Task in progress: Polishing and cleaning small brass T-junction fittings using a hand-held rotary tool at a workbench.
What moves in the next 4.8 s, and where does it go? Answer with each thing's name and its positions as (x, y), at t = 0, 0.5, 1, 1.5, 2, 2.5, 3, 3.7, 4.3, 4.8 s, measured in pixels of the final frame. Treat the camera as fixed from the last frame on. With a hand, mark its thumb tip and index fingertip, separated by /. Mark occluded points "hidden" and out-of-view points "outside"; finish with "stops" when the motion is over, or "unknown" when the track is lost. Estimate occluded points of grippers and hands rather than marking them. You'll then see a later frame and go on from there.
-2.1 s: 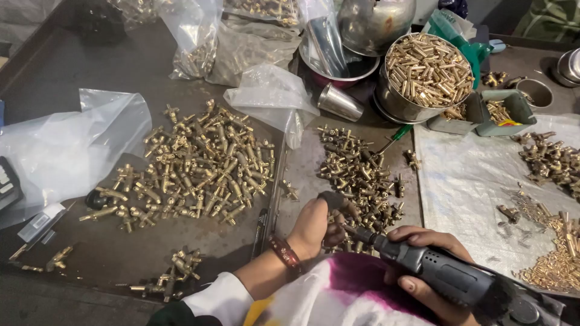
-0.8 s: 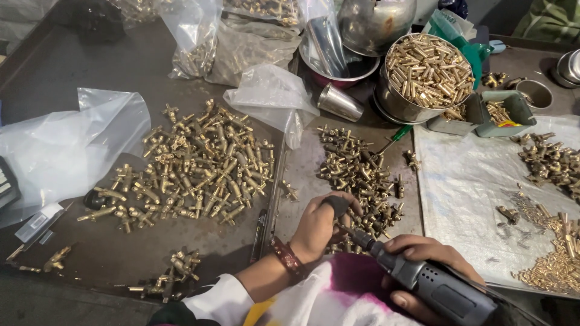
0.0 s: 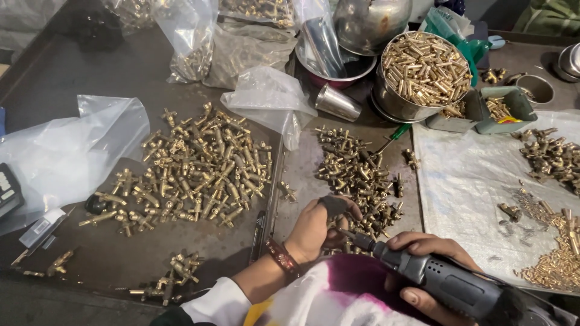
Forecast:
grey hand-held rotary tool: (456, 285) (454, 289) (453, 294) (464, 272) (465, 275) (462, 273) (453, 277) (460, 291) (517, 283) (566, 302)
brass T-junction fitting: (287, 192) (287, 192) (287, 192) (287, 192) (287, 192) (287, 192) (287, 192) (323, 204) (356, 214) (393, 228)
left hand: (339, 199)/(355, 215) (342, 203)/(357, 215) (346, 207)/(361, 218) (340, 200)/(354, 218) (340, 204)/(357, 217) (337, 212)/(354, 215) (268, 202)/(272, 185) (303, 189)/(304, 185) (342, 192)/(360, 205) (377, 194)/(400, 209)
right hand: (407, 292)/(412, 252) (403, 292)/(409, 254) (397, 295)/(403, 260) (420, 286)/(420, 239) (420, 287)/(422, 240) (416, 284)/(414, 240) (406, 284)/(408, 244) (413, 288)/(420, 253) (467, 292)/(470, 242) (503, 309)/(509, 257)

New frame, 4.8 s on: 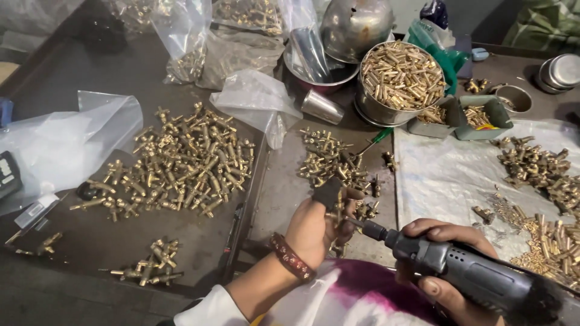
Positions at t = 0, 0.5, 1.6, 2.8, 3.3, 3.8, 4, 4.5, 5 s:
grey hand-held rotary tool: (476, 273) (526, 291) (427, 264) (427, 249) (399, 226) (409, 258) (409, 268) (414, 275) (426, 254)
brass T-junction fitting: (340, 212) (377, 230) (313, 199) (325, 199) (319, 202) stops
left hand: (332, 184)/(353, 198) (369, 203)/(374, 221) (312, 178)/(331, 190) (316, 182)/(333, 187) (378, 233)/(391, 201) (313, 187)/(327, 197) (317, 182)/(328, 197) (317, 181)/(335, 196) (314, 188)/(332, 190)
right hand: (425, 282)/(434, 236) (465, 296)/(474, 249) (380, 264)/(392, 227) (384, 253)/(397, 218) (348, 237)/(341, 222) (366, 258)/(385, 224) (364, 268)/(380, 233) (367, 275)/(384, 239) (398, 248)/(395, 220)

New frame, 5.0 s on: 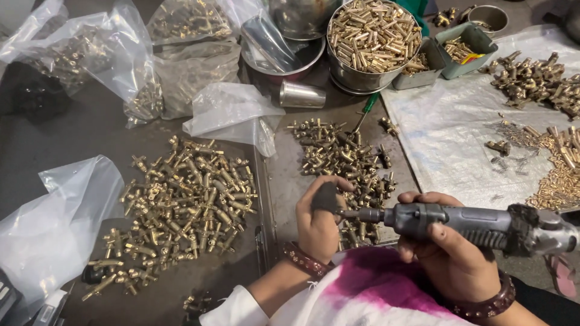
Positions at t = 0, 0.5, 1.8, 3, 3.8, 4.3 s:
grey hand-held rotary tool: (471, 225) (462, 245) (449, 238) (427, 274) (431, 291) (454, 292)
brass T-junction fitting: (338, 214) (326, 208) (363, 192) (335, 201) (339, 213) (336, 216)
left hand: (329, 193)/(348, 189) (316, 173)/(340, 188) (355, 186)/(373, 185) (336, 176)/(355, 190) (342, 185)/(360, 198) (334, 185)/(356, 197)
right hand: (440, 229)/(424, 198) (417, 256)/(419, 211) (392, 236)/(403, 201) (388, 270)/(394, 238) (424, 292)/(392, 267) (395, 298)/(408, 264)

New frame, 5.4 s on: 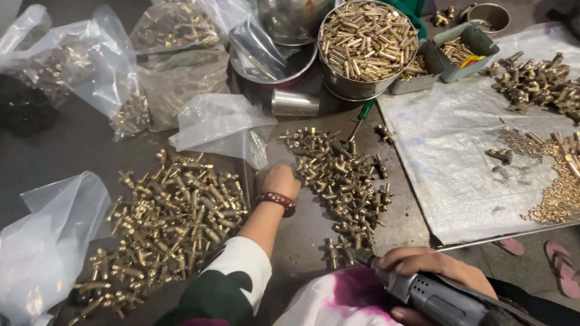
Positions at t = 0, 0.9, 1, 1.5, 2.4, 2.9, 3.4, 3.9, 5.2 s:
grey hand-held rotary tool: (437, 301) (450, 277) (455, 279) (460, 292) (426, 282) (441, 267) (443, 293) (438, 317) (447, 312)
brass T-junction fitting: hidden hidden hidden hidden hidden (315, 226) (329, 230) (332, 241) (325, 235)
left hand: (293, 181)/(290, 177) (320, 211)/(334, 228) (321, 213)/(334, 231) (325, 210)/(346, 223) (309, 187)/(317, 176) (314, 200)/(318, 207) (320, 204)/(338, 219) (327, 209)/(346, 227) (320, 208)/(340, 222)
right hand: (392, 310)/(398, 270) (404, 291)/(401, 246) (408, 295)/(406, 250) (412, 305)/(409, 264) (381, 295)/(384, 255) (394, 280)/(397, 238) (394, 304)/(398, 260) (392, 312)/(399, 272) (388, 313)/(398, 273)

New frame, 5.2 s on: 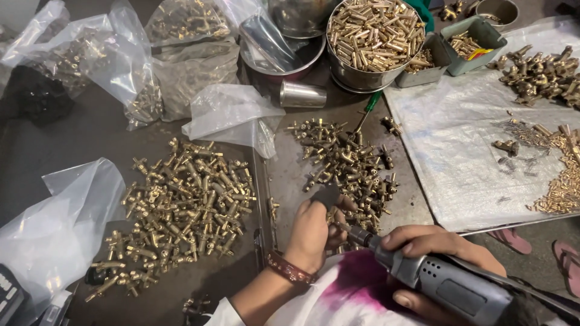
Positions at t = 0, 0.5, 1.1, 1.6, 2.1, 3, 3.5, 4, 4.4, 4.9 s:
grey hand-held rotary tool: (453, 287) (423, 307) (428, 304) (422, 285) (444, 260) (460, 280) (450, 293) (449, 295) (440, 282) (424, 260)
brass T-junction fitting: hidden hidden hidden hidden (333, 216) (334, 220) (335, 226) (339, 229) hidden hidden
left hand: (329, 194)/(348, 208) (335, 206)/(353, 212) (305, 216)/(316, 210) (313, 185)/(312, 169) (334, 203)/(340, 199) (333, 195)/(351, 210) (338, 196)/(354, 211) (341, 202)/(356, 214) (244, 190)/(237, 184) (327, 145)/(326, 125)
right hand: (395, 290)/(406, 251) (424, 309)/(388, 281) (433, 323)/(386, 280) (413, 287)/(387, 266) (396, 269)/(405, 233) (401, 287)/(413, 249) (393, 294)/(406, 258) (392, 298)/(400, 262) (392, 292)/(400, 250) (427, 262)/(397, 254)

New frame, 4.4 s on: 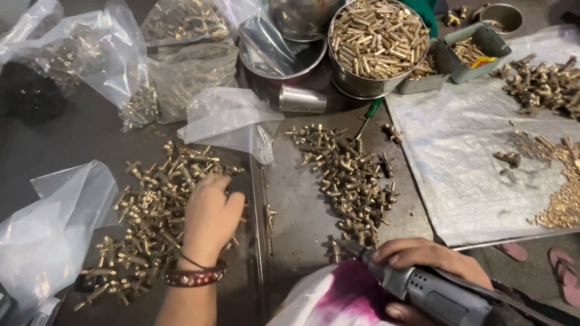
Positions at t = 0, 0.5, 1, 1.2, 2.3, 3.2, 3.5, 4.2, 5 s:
grey hand-held rotary tool: (437, 297) (421, 271) (426, 266) (432, 270) (479, 314) (481, 269) (481, 268) (486, 272) (486, 281)
bunch of brass fittings: (310, 139) (309, 139) (310, 169) (314, 187) (306, 201) stops
brass T-junction fitting: hidden hidden hidden hidden (351, 240) (336, 243) stops
left hand: (240, 195)/(232, 188) (325, 149)/(324, 129) (317, 179)/(308, 165) (312, 200)/(306, 180) (344, 223)/(355, 224) (327, 216)/(350, 219) (329, 228)/(347, 217) (328, 223)/(349, 223) (329, 222)/(350, 223)
right hand: (388, 305)/(397, 262) (424, 274)/(394, 264) (411, 261)/(390, 252) (393, 286)/(390, 253) (423, 317)/(430, 266) (443, 290)/(430, 233) (446, 285)/(430, 231) (450, 291)/(437, 236) (448, 304)/(439, 245)

